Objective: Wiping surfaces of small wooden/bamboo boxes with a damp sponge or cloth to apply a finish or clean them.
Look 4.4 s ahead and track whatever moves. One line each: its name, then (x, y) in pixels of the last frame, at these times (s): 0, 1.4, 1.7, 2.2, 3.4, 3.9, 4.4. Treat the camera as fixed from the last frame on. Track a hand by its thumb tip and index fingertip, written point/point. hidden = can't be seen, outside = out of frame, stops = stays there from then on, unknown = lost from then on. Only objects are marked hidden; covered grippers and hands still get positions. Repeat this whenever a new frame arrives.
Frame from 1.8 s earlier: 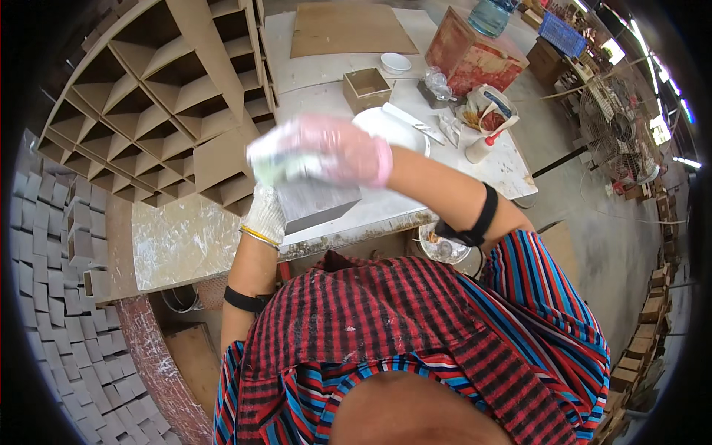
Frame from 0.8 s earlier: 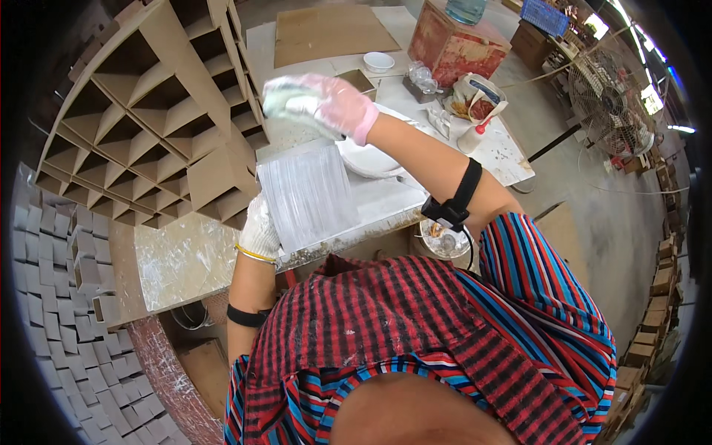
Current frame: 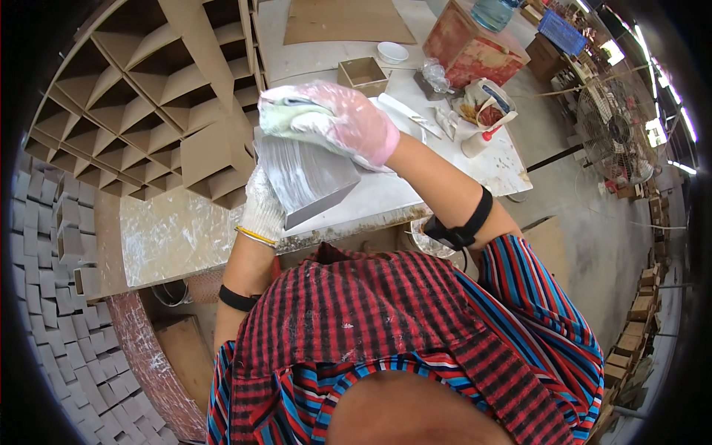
white-coated wooden box: (306, 178) (294, 180) (282, 167) (265, 174) (295, 198) (303, 204) (286, 179)
folded pale green cloth: (296, 120) (283, 126) (291, 205) (284, 192) (278, 107) (283, 104) (314, 115)
left hand: (265, 149)/(287, 142) (247, 150)/(265, 140) (258, 154)/(279, 145) (252, 151)/(267, 143) (266, 181)/(282, 167) (280, 186)/(294, 176) (246, 173)/(271, 163)
right hand: (298, 132)/(282, 97) (300, 145)/(276, 117) (311, 208)/(280, 192) (309, 195)/(280, 173) (280, 118)/(259, 99) (286, 114)/(271, 91) (313, 95)/(295, 87)

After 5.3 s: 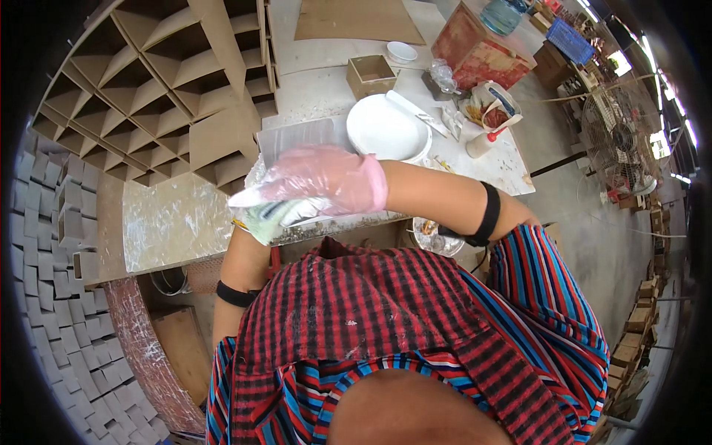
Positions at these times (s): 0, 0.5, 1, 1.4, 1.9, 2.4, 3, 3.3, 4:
white-coated wooden box: (303, 150) (299, 159) (304, 198) (306, 185) (297, 204) (186, 225) (152, 311) (107, 321) (73, 270)
folded pale green cloth: (270, 216) (264, 223) (285, 170) (298, 96) (289, 87) (303, 169) (236, 245) (219, 249) (149, 280)
left hand: (295, 182)/(298, 163) (263, 160)/(285, 154) (273, 165)/(288, 155) (270, 164)/(291, 155) (271, 203)/(274, 185) (205, 256)/(194, 229) (130, 333)/(128, 316) (81, 328)/(84, 315) (56, 256)/(64, 250)
right hand: (291, 217)/(246, 189) (272, 207)/(233, 185) (289, 174)/(250, 137) (294, 120)/(265, 79) (290, 98)/(275, 61) (314, 159)/(308, 126) (252, 237)/(232, 216) (232, 240)/(217, 218) (162, 272)/(160, 249)

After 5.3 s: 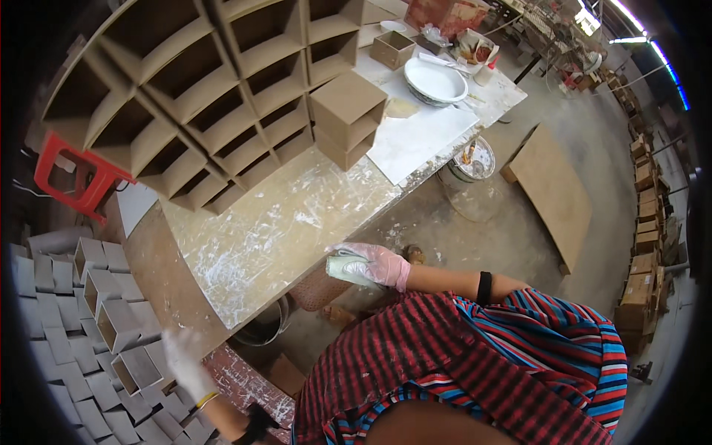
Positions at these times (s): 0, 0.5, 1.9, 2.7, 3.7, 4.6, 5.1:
folded pale green cloth: (349, 269) (466, 171) (449, 107) stops
brown wooden box: (348, 106) (348, 106) (392, 155) (396, 161) stops
small yellowish rag: (400, 108) (400, 108) (390, 101) (387, 153) (413, 162) (405, 132) (408, 153)
left hand: (186, 339)/(181, 331) (352, 130)/(343, 135) (369, 169)/(370, 164) (384, 175)/(364, 173) stops
right hand: (348, 271)/(334, 250) (449, 174)/(441, 162) (398, 107)/(388, 102) (410, 162)/(396, 162) (431, 156)/(424, 159) (424, 132)/(423, 133) (426, 144)/(415, 149)

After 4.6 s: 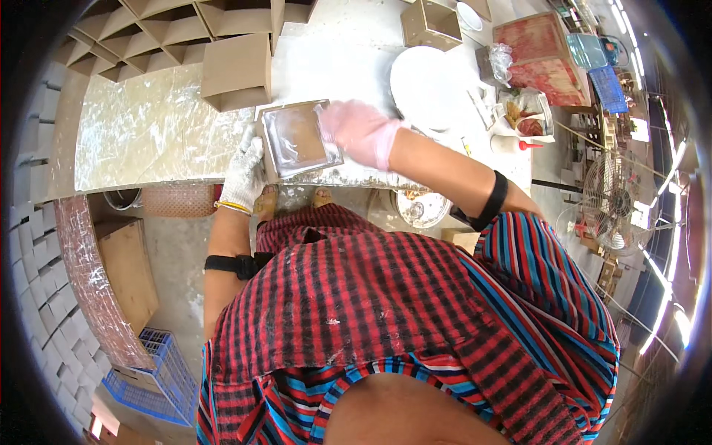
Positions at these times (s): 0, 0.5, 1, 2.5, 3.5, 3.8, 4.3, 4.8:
small yellowish rag: (324, 117) (304, 142) (306, 157) (261, 105) (303, 173) (305, 173) (325, 107) (322, 111)
right hand: (339, 136)/(340, 135) (329, 151)/(313, 145) (318, 156)/(308, 147) (290, 103)/(278, 93) (315, 173)/(305, 168) (330, 167)/(315, 165) (347, 107)/(332, 93) (337, 113)/(333, 106)

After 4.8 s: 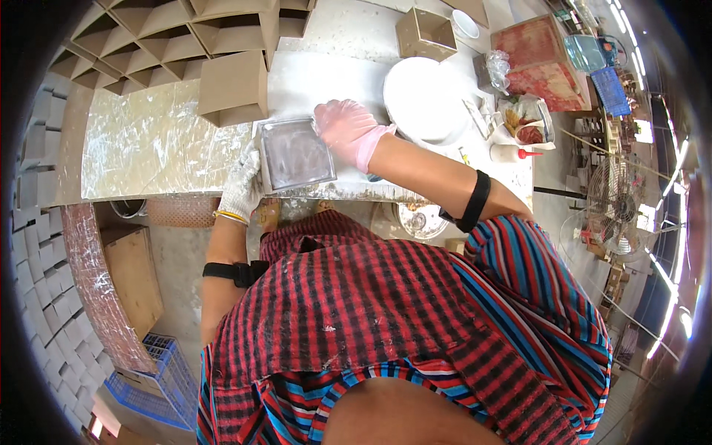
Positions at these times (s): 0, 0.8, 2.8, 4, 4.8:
folded pale green cloth: (374, 176) (374, 176) (359, 147) (403, 124) (381, 118)
brown wooden box: (296, 154) (301, 149) (283, 159) (320, 139) (316, 134)
small yellowish rag: (317, 126) (325, 122) (327, 89) stops
left hand: (255, 155)/(259, 142) (261, 150)/(263, 139) (265, 154)/(266, 138) (342, 171)/(339, 159) (339, 175)/(326, 166)
right hand: (330, 128)/(326, 121) (339, 128)/(335, 123) (353, 152)/(353, 132) (395, 123)/(399, 102) (379, 127)/(390, 99)

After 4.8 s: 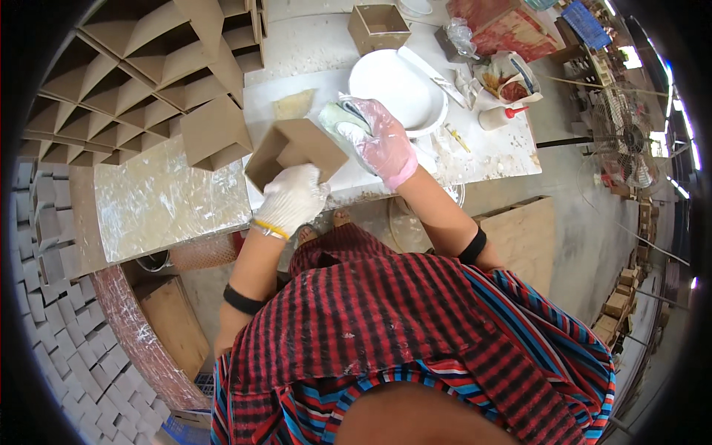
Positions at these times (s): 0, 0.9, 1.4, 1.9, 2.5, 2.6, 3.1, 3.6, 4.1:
folded pale green cloth: (342, 125) (349, 137) (360, 161) (297, 138) (300, 121) (270, 133) (293, 110) (386, 90) (389, 104)
brown wooden box: (295, 156) (310, 155) (311, 155) (306, 158) (306, 153) (308, 158) (305, 153) (300, 154) (313, 147)
left hand: (326, 186)/(313, 181) (311, 191)/(298, 143) (300, 191)/(285, 141) (304, 191)/(266, 147) (290, 177)/(265, 150) (290, 156)/(269, 141) (287, 150)/(262, 135) (279, 156)/(254, 138) (293, 151)/(276, 125)
right hand: (346, 132)/(347, 103) (340, 151)/(338, 126) (360, 167)/(346, 152) (298, 147)/(296, 128) (303, 138)/(285, 125) (284, 136)/(263, 127) (318, 108)/(293, 101) (394, 95)/(389, 82) (398, 102)/(393, 94)

